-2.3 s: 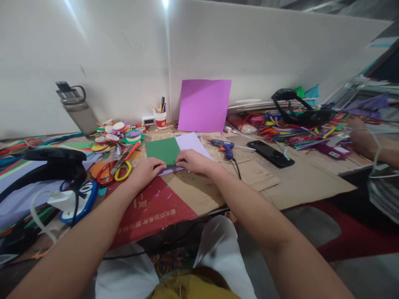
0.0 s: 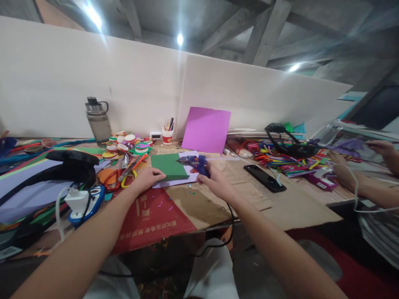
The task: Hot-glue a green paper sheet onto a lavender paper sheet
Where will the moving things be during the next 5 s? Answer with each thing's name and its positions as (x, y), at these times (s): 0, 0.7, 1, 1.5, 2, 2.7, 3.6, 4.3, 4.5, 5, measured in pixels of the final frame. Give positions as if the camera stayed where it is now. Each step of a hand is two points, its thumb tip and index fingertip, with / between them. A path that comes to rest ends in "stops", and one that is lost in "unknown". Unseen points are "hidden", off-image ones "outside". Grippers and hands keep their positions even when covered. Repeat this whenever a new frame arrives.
blue hot glue gun: (198, 164) (183, 171) (180, 168) (185, 170) (192, 168) (194, 168) (173, 177) stops
right hand: (199, 175)/(196, 166) (187, 179)/(183, 172) (185, 174)/(181, 167) (188, 176)/(185, 173) (197, 174)/(194, 169) (198, 173)/(195, 168) (179, 181)/(176, 175) (174, 182)/(173, 178) stops

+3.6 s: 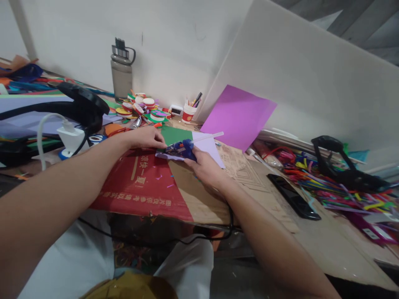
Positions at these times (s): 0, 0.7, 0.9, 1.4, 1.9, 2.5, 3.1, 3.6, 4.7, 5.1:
blue hot glue gun: (181, 149) (178, 149) (177, 149) (179, 150) (193, 150) (178, 148) (191, 149) (202, 150) (214, 150) (215, 150)
right hand: (186, 158)/(184, 151) (180, 157)/(180, 153) (179, 158)/(178, 152) (181, 160)/(179, 155) (198, 159)/(196, 156) (181, 157)/(180, 152) (193, 158)/(191, 154) (204, 160)/(203, 155) (219, 159)/(218, 154) (220, 160)/(218, 156)

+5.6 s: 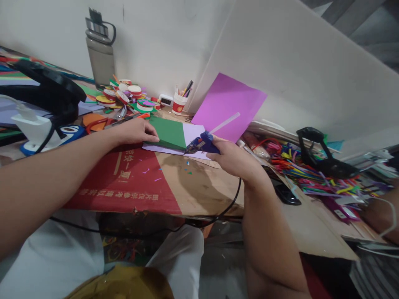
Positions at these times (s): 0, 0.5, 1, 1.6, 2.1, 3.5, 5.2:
blue hot glue gun: (203, 143) (201, 143) (187, 141) (191, 141) (192, 141) (205, 143) (172, 141)
right hand: (207, 153)/(205, 148) (204, 152)/(203, 148) (191, 152)/(190, 148) (194, 151)/(194, 146) (195, 151)/(194, 147) (210, 153)/(210, 150) (178, 150)/(177, 146)

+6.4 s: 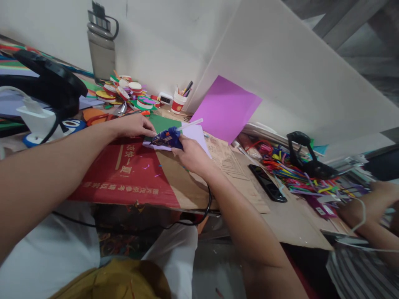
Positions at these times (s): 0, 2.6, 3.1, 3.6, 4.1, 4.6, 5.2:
blue hot glue gun: (168, 139) (222, 146) (228, 153) stops
green paper sheet: (163, 125) (168, 131) (170, 131) (170, 131) (170, 131) (174, 128) (174, 128)
left hand: (156, 136)/(153, 138) (156, 143)/(158, 144) (156, 145)/(161, 149) (150, 144)/(156, 143) (167, 140)/(161, 140) (163, 149)/(158, 140) (164, 137)/(161, 135)
right hand: (174, 147)/(173, 141) (225, 141)/(223, 142) (186, 152)/(178, 154) (190, 154)/(180, 154) (188, 150)/(178, 150) (170, 164)/(165, 147) (188, 145)/(185, 133)

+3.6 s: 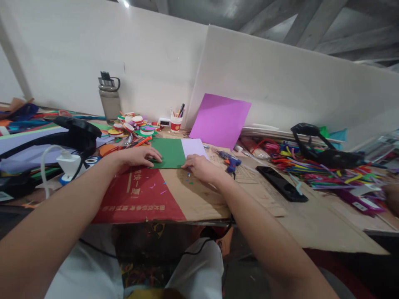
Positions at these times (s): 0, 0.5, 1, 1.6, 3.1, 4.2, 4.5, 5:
left hand: (154, 166)/(160, 163) (169, 159)/(165, 160) (167, 167)/(163, 160) (166, 157)/(163, 155) (173, 162)/(173, 156) (180, 166)/(179, 166) stops
right hand: (192, 168)/(183, 170) (189, 164)/(181, 166) (174, 180)/(168, 166) (187, 160)/(183, 150) (184, 165)/(181, 164) (184, 165)/(185, 166) (185, 163)/(182, 163) (185, 166)/(182, 163)

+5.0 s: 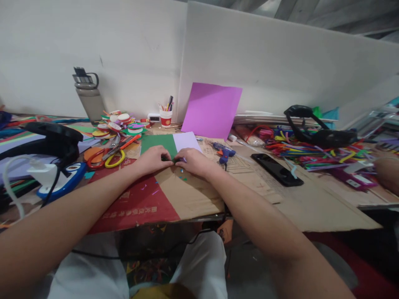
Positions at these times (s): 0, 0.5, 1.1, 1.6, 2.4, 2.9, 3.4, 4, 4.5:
blue hot glue gun: (224, 151) (224, 151) (224, 151) (224, 151) (217, 146) (223, 148) (219, 128) (210, 143) (198, 154)
right hand: (177, 163)/(173, 161) (176, 163)/(174, 161) (179, 162)/(175, 162) (177, 162)/(175, 162) (209, 146)/(218, 143) (220, 151)/(220, 147) (219, 148)/(220, 138) (210, 154)/(208, 152) (201, 164)/(199, 157)

